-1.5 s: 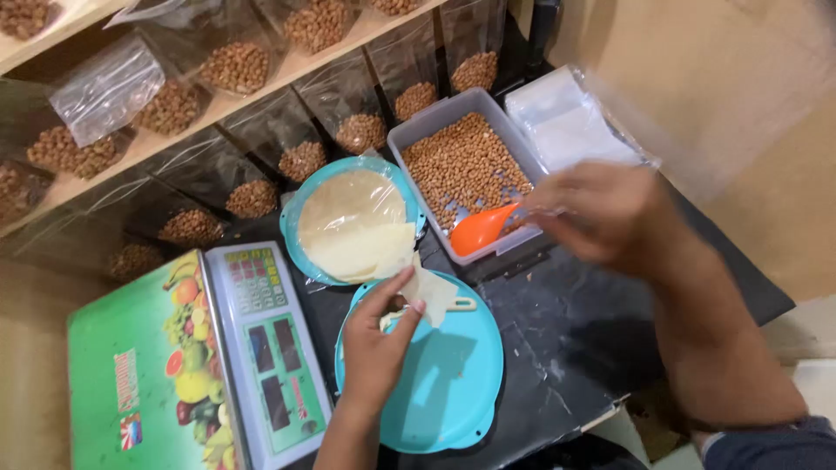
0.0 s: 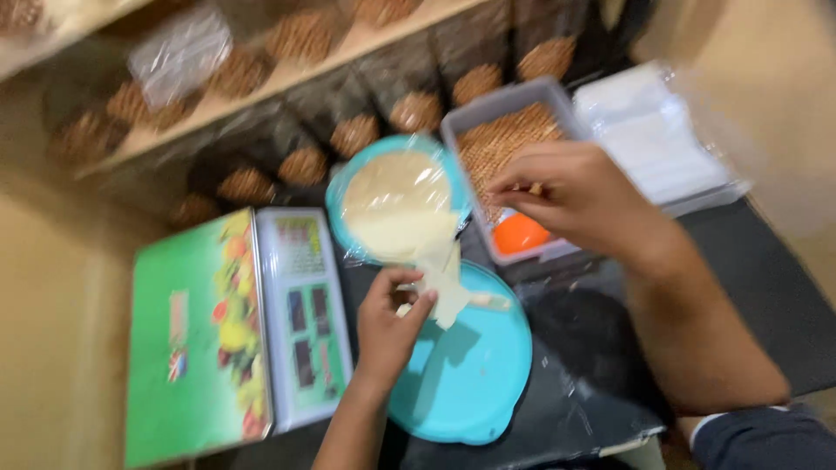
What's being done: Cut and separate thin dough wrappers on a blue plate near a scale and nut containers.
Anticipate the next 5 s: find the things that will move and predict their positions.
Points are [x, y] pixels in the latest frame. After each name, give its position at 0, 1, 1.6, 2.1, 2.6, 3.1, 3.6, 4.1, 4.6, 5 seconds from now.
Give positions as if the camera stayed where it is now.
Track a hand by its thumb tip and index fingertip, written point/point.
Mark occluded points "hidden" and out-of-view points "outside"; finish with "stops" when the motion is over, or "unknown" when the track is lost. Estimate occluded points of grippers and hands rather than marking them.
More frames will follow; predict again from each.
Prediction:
thin pale dough wrapper piece: [441, 290] [451, 307] [462, 308] [460, 305] [463, 302] [463, 308] [457, 308] stops
left hand: [433, 295]/[419, 279] [445, 301]/[440, 275] [448, 286]/[451, 282] [446, 287]/[451, 280] [452, 289]/[453, 279] [450, 288]/[452, 280] [448, 285]/[451, 281] [445, 287]/[446, 284] stops
right hand: [498, 201]/[495, 186] [451, 286]/[447, 276] [452, 289]/[451, 277] [454, 290]/[453, 280] [459, 291]/[454, 280] [459, 289]/[452, 282] [451, 290]/[445, 276] stops

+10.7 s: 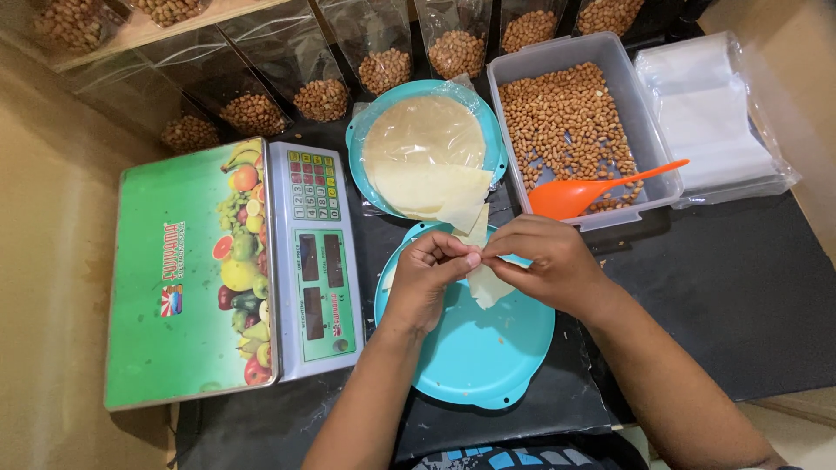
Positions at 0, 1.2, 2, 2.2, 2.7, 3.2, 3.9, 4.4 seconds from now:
left hand: [474, 258]/[463, 251] [477, 264]/[465, 251] [487, 268]/[481, 246] [478, 253]/[476, 251] [485, 262]/[485, 260] [480, 259]/[480, 256] [481, 265]/[483, 259] [475, 257]/[476, 242]

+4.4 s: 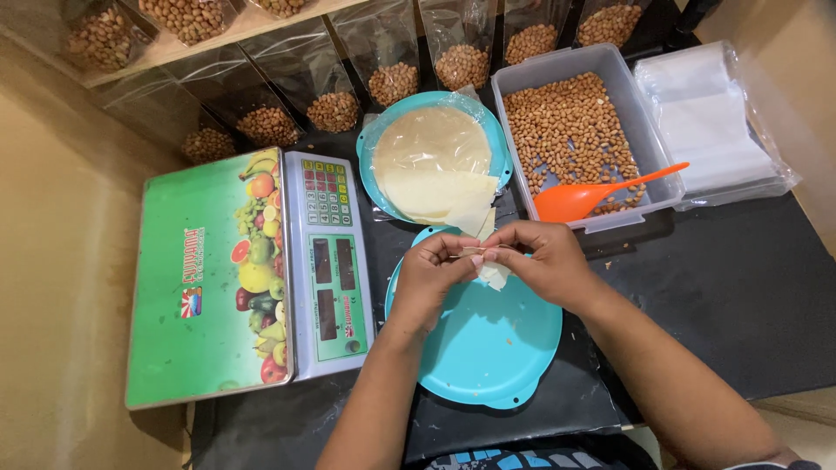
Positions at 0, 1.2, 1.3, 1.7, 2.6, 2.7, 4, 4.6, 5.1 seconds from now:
thin pale dough wrapper piece: [490, 269] [484, 266] [484, 261] [483, 258] [481, 259] [482, 259] [486, 255] stops

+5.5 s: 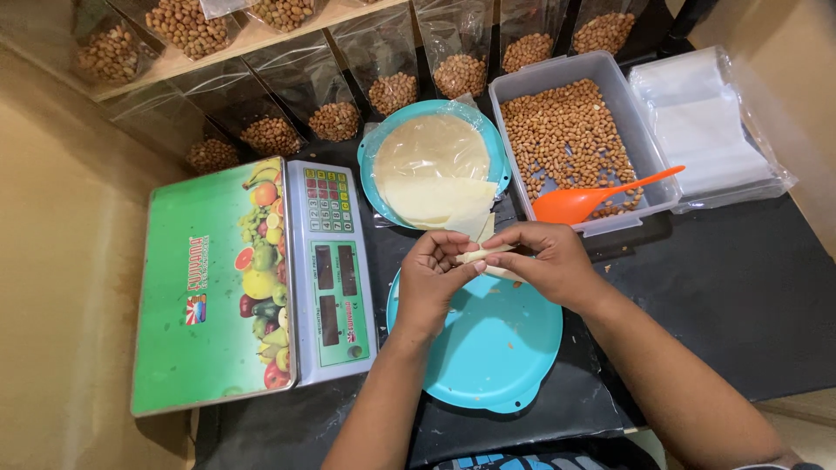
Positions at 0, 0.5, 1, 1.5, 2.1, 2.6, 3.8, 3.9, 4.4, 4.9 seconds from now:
thin pale dough wrapper piece: [478, 256] [472, 259] [475, 257] [480, 247] [485, 240] [477, 244] [472, 244] [472, 242] [484, 242] [480, 237]
left hand: [481, 266]/[464, 240] [480, 267]/[463, 241] [475, 265]/[459, 236] [467, 253]/[458, 232] [475, 256]/[464, 230] [476, 254]/[472, 232] [471, 249]/[455, 255] [469, 248]/[453, 257] [479, 249]/[467, 240] [470, 247]/[461, 235]
right hand: [492, 260]/[488, 248] [494, 261]/[490, 252] [488, 264]/[481, 248] [498, 254]/[498, 241] [498, 252]/[498, 239] [493, 256]/[488, 232] [480, 254]/[479, 227] [481, 253]/[478, 226] [484, 249]/[485, 226] [487, 253]/[485, 219]

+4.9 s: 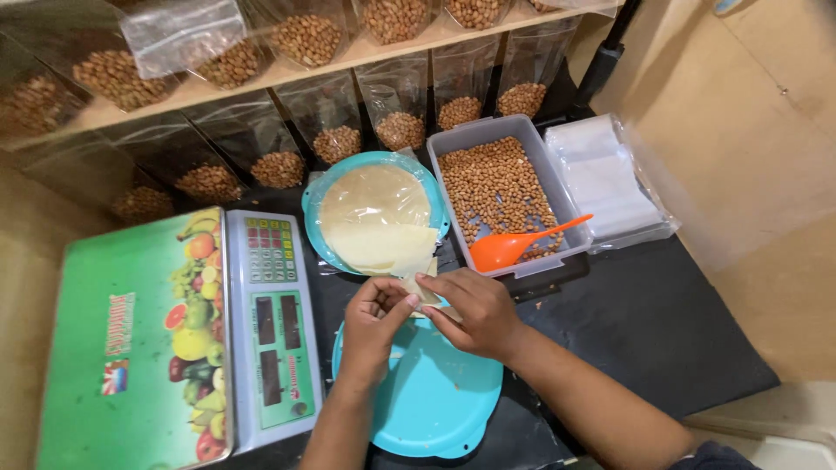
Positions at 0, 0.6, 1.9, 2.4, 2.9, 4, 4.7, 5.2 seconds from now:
left hand: [412, 300]/[404, 289] [419, 303]/[410, 293] [398, 286]/[400, 280] [407, 291]/[404, 267] [411, 292]/[402, 262] [407, 293]/[411, 279] stops
right hand: [426, 308]/[422, 276] [428, 311]/[423, 283] [446, 284]/[446, 276] stops

